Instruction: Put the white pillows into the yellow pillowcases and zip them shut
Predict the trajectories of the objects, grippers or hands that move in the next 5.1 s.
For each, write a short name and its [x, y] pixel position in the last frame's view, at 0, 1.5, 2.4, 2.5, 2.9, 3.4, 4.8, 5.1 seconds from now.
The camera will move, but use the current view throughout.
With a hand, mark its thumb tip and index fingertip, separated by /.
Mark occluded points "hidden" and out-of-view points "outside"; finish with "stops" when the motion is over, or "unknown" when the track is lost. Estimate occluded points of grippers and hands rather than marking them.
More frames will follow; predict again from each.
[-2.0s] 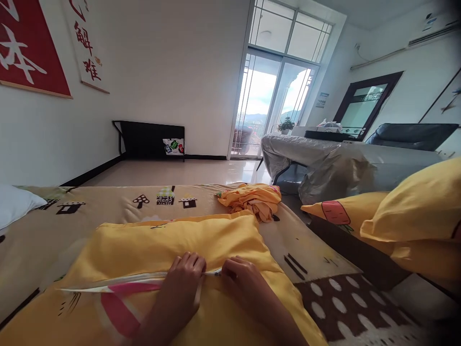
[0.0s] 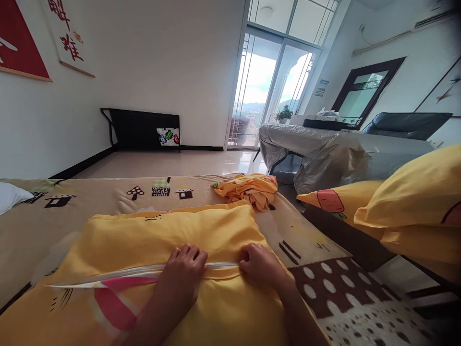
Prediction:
yellow pillow with rabbit print: [173, 277] [173, 276] [174, 276] [174, 277] [179, 279] [179, 282] [164, 291] [166, 291]
left hand: [199, 263]/[203, 268] [204, 261]/[207, 270] [201, 263]/[204, 271] [191, 274]/[194, 273] [141, 262]/[128, 274] [108, 268]/[108, 270] [52, 258]/[48, 275] [52, 269]/[46, 272]
right hand: [247, 263]/[246, 264] [257, 254]/[255, 257] [253, 261]/[249, 264] [251, 256]/[252, 262] [241, 260]/[244, 262] [240, 260]/[237, 258] [261, 223]/[261, 226] [268, 237]/[267, 235]

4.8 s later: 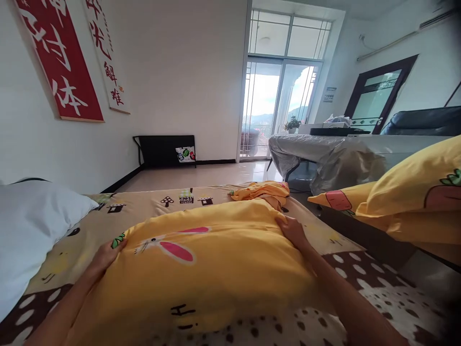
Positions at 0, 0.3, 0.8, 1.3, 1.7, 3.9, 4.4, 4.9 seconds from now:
yellow pillow with rabbit print: [202, 264] [203, 266] [208, 275] [213, 276] [210, 268] [213, 236] [207, 245] [214, 241]
left hand: [134, 236]/[129, 249] [131, 245]/[125, 248] [172, 268]/[173, 249] [124, 289]/[134, 259] [171, 277]/[165, 258] [194, 232]/[195, 232] [153, 237]/[142, 232] [194, 217]/[198, 218]
right hand: [273, 217]/[274, 222] [281, 230]/[281, 230] [247, 253]/[245, 236] [313, 271]/[304, 249] [253, 263]/[255, 244] [225, 232]/[223, 226] unknown

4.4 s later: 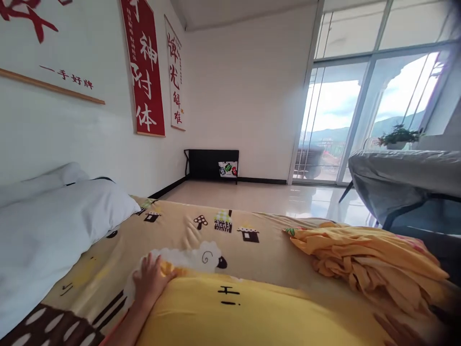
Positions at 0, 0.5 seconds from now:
yellow pillow with rabbit print: [245, 317] [266, 344]
left hand: [174, 270]/[165, 257] [231, 274]/[237, 274]

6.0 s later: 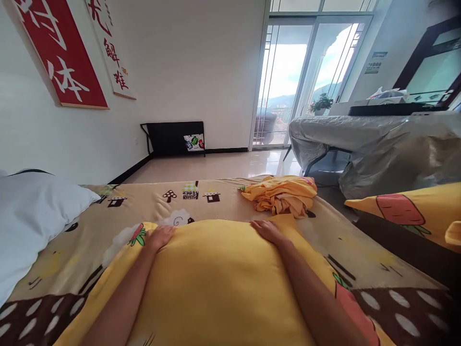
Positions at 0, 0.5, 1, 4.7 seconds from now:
yellow pillow with rabbit print: [220, 293] [218, 281] [218, 278] outside
left hand: [183, 229]/[179, 228] [149, 225]/[148, 229] [130, 218]/[129, 221] [167, 251]/[175, 242]
right hand: [252, 223]/[251, 227] [283, 223]/[287, 226] [292, 212]/[293, 216] [288, 255]/[275, 238]

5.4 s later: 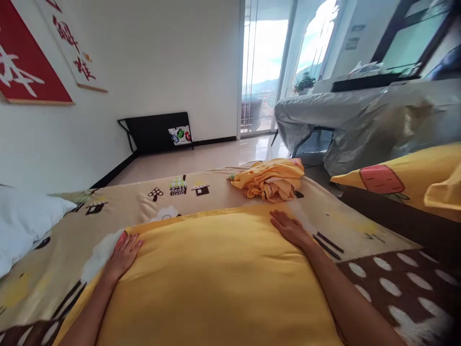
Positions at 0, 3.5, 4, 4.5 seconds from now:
yellow pillow with rabbit print: [216, 288] hidden outside hidden
left hand: [141, 242]/[143, 237] [199, 242]/[206, 226] [224, 282]/[227, 263] unknown

